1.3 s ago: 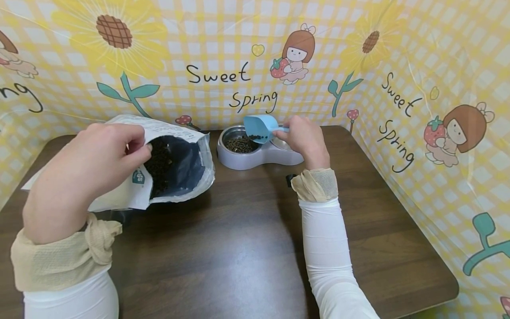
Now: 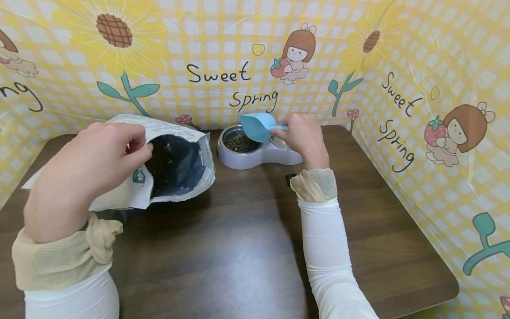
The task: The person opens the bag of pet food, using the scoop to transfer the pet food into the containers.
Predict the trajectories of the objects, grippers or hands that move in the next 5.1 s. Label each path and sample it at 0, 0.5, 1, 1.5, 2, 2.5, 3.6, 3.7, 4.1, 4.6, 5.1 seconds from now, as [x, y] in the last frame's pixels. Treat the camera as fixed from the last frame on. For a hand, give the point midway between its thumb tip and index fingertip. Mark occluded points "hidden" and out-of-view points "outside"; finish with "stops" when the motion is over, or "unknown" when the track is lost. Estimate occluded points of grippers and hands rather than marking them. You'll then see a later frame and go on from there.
light blue plastic scoop: [260, 127] [261, 129] [262, 129] [266, 129] [262, 123] [249, 129] [224, 161] [217, 160] [196, 163] [191, 163] [182, 160]
right hand: [268, 134] [270, 135] [270, 134] [277, 139] [276, 134] [278, 137] [261, 161] [254, 162] [229, 168] [212, 170] [197, 175]

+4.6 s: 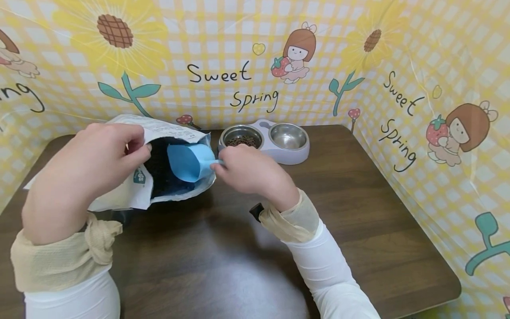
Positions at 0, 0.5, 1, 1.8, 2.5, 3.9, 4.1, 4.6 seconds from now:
light blue plastic scoop: [191, 163] [182, 160] [176, 159] [173, 172] stops
right hand: [213, 170] [197, 175] [188, 177] [185, 185] [186, 184] [194, 177] [196, 176] [199, 173]

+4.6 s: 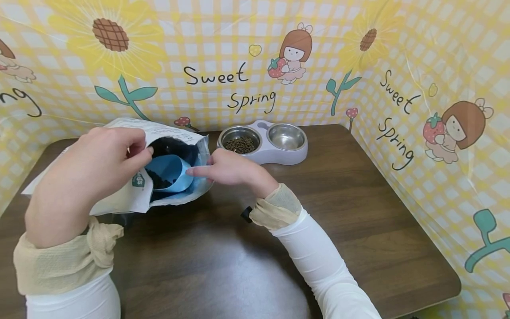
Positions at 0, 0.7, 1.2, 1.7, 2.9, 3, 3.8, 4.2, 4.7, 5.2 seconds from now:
light blue plastic scoop: [171, 174] [178, 170] [183, 166] [187, 166] [214, 165] [220, 163] [250, 147] [259, 135] [273, 125] [285, 123]
right hand: [197, 175] [214, 175] [224, 169] [229, 168] [253, 168] [258, 164] [288, 152] [293, 146] [299, 138] [306, 136]

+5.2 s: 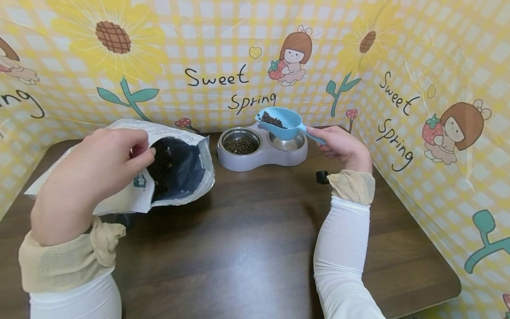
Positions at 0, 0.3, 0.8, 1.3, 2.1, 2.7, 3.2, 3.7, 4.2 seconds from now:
light blue plastic scoop: [285, 124] [289, 125] [297, 129] [298, 135] [294, 134] [291, 136] stops
right hand: [306, 137] [308, 139] [313, 141] [312, 146] [308, 144] [302, 146] [303, 143] stops

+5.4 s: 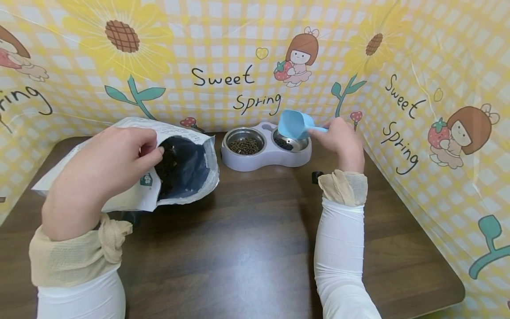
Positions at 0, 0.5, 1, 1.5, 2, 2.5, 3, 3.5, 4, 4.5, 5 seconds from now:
light blue plastic scoop: [296, 124] [266, 124] [243, 152] [202, 169] [188, 167] [183, 161] [181, 160] [178, 160] [177, 162] [178, 164] [176, 171]
right hand: [306, 137] [291, 136] [280, 153] [239, 169] [205, 179] [194, 176] [189, 172] [185, 172] [185, 175] [185, 178] [187, 184]

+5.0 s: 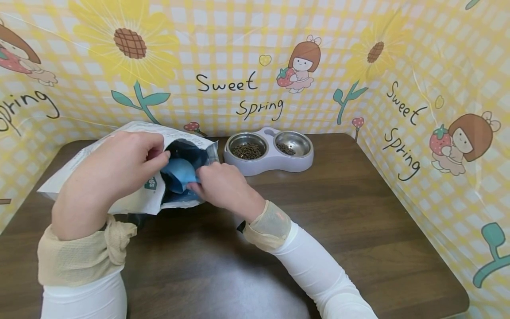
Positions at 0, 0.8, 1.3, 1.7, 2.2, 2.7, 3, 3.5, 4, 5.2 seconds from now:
light blue plastic scoop: [180, 174] [179, 180] [179, 182] [179, 182] [181, 180] [182, 177] [184, 176] [187, 171] [193, 166] [209, 163]
right hand: [190, 187] [195, 188] [195, 188] [197, 187] [204, 181] [207, 176] [210, 175] [217, 171] [226, 166] [248, 160]

